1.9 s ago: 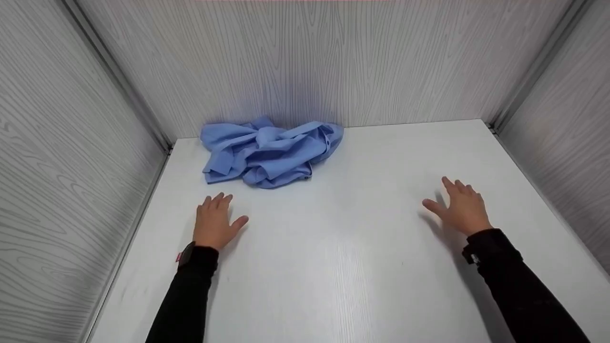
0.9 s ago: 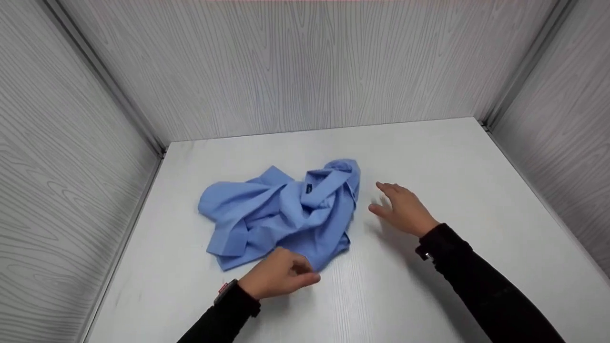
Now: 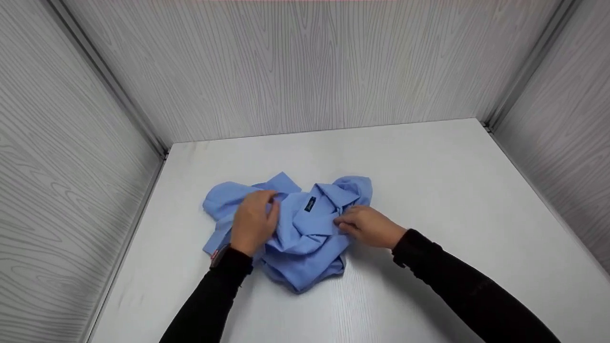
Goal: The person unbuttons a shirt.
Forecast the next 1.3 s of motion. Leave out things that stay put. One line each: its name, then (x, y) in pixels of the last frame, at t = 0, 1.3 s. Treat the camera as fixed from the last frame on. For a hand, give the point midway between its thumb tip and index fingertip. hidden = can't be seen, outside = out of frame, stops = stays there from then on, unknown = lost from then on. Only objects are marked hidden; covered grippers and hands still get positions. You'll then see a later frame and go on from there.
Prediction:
left hand: (273, 197) (294, 220)
right hand: (333, 220) (338, 199)

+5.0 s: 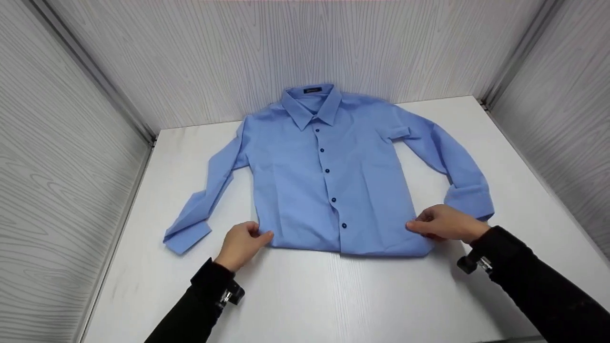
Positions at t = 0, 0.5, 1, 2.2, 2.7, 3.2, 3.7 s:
light blue button-up shirt: (330, 178) (330, 177) (330, 183) (330, 191) stops
left hand: (262, 230) (255, 218) (243, 220) (152, 225) (151, 225) (127, 224) (88, 212)
right hand: (412, 222) (406, 217) (419, 207) (484, 189) (473, 202) (539, 170) (525, 190)

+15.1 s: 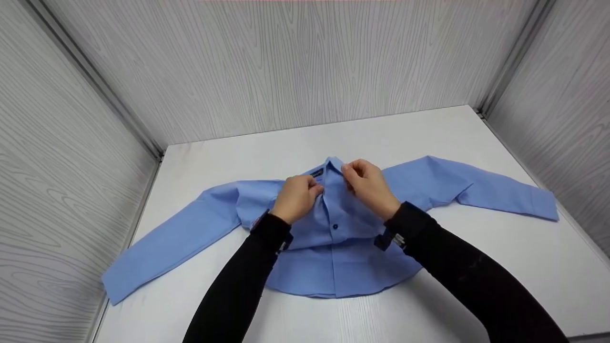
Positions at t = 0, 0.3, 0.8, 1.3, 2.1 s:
right hand: (336, 169) (325, 189) stops

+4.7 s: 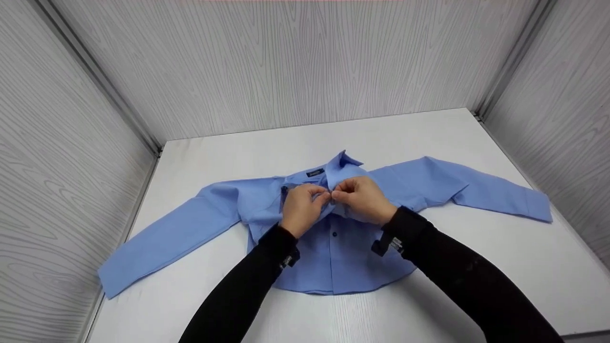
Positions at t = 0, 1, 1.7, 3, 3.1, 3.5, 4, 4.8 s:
left hand: (326, 188) (328, 186) (315, 172) (319, 181) (320, 183) (327, 188) (322, 182) (305, 171)
right hand: (329, 191) (336, 188) (343, 171) (326, 189) (328, 188) (328, 183) (325, 187) (347, 166)

